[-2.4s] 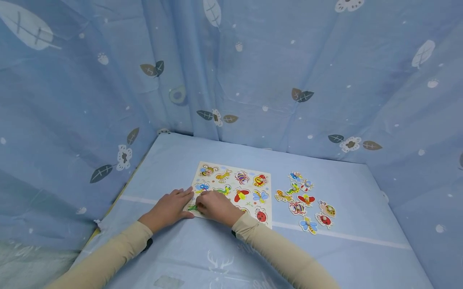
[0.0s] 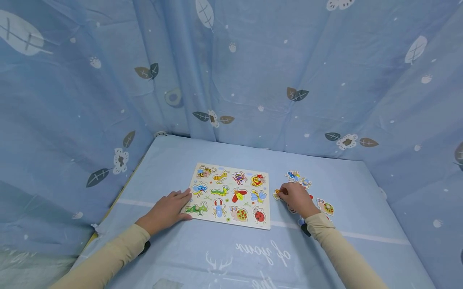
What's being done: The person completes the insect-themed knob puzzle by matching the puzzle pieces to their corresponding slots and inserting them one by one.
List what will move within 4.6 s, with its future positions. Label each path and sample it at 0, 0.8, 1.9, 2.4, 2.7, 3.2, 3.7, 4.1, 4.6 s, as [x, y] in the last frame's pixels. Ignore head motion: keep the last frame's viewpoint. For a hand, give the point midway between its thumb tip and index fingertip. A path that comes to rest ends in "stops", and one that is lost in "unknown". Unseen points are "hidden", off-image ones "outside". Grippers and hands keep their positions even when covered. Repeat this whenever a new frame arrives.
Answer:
orange ant puzzle piece: [279, 194] [277, 194] [262, 188] [253, 188] [247, 187] [240, 187] [233, 185] [228, 183] [224, 182]
right hand: [277, 196] [276, 195] [260, 188] [250, 187] [244, 186] [238, 185] [229, 185] [225, 183] [222, 183]

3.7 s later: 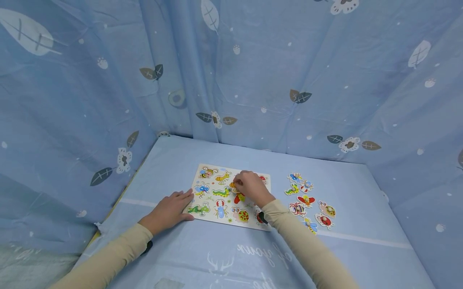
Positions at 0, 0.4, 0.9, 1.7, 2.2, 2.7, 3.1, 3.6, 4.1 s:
orange ant puzzle piece: [235, 186] [230, 184] [226, 183] [221, 180] [220, 180] [219, 178] [219, 178] [223, 178] [223, 178]
right hand: [231, 186] [227, 184] [224, 184] [221, 181] [219, 179] [218, 178] [217, 179] [231, 180] [264, 187]

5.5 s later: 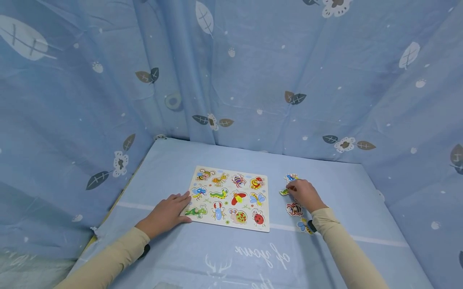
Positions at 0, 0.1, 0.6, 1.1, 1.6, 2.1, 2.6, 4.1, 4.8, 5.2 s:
green caterpillar puzzle piece: [286, 191] [285, 191] [279, 191] [270, 189] [263, 189] [258, 190] [253, 190] [229, 192] [218, 194] [215, 193]
right hand: [284, 191] [283, 191] [277, 191] [269, 190] [261, 189] [256, 190] [252, 191] [228, 193] [217, 195] [215, 196]

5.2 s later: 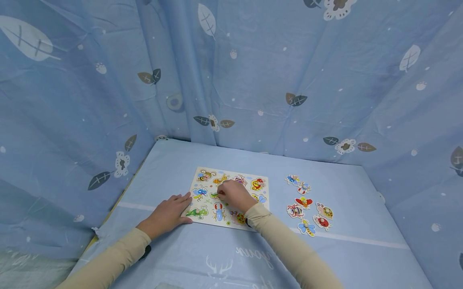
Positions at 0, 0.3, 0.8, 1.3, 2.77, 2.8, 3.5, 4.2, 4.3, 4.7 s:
blue stag beetle puzzle piece: [304, 188] [304, 188] [304, 188] [304, 188] [304, 189] [304, 189] [299, 188] [284, 191] [282, 191] [277, 193]
right hand: [216, 196] [215, 197] [216, 197] [235, 190] [303, 190] [303, 191] [297, 192] [282, 193] [280, 193] [273, 194]

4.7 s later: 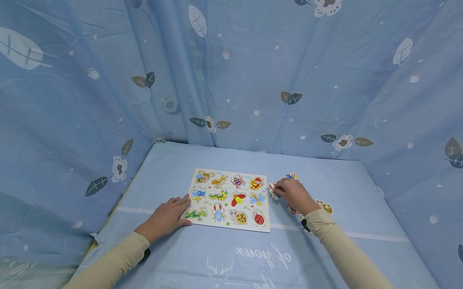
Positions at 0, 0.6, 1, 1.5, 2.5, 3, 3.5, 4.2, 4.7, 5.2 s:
blue stag beetle puzzle piece: [274, 191] [261, 195] [254, 198] [247, 203] [225, 211] [218, 213] stops
right hand: [272, 193] [258, 198] [252, 201] [244, 204] [221, 212] [215, 216] [214, 215] [215, 215] [226, 215] [263, 207]

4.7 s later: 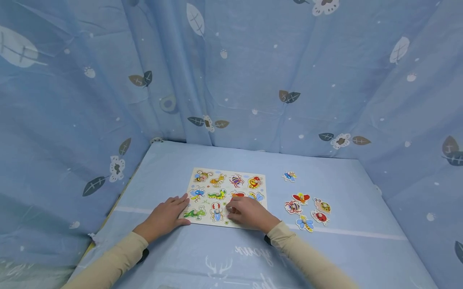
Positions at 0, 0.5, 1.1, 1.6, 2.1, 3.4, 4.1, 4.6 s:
striped spider puzzle piece: [292, 207] [292, 207] [292, 207] [291, 206] [288, 202] [277, 200] [259, 190] [250, 185]
right hand: [225, 214] [262, 206] [292, 209] [291, 209] [287, 205] [274, 201] [256, 192] [247, 186]

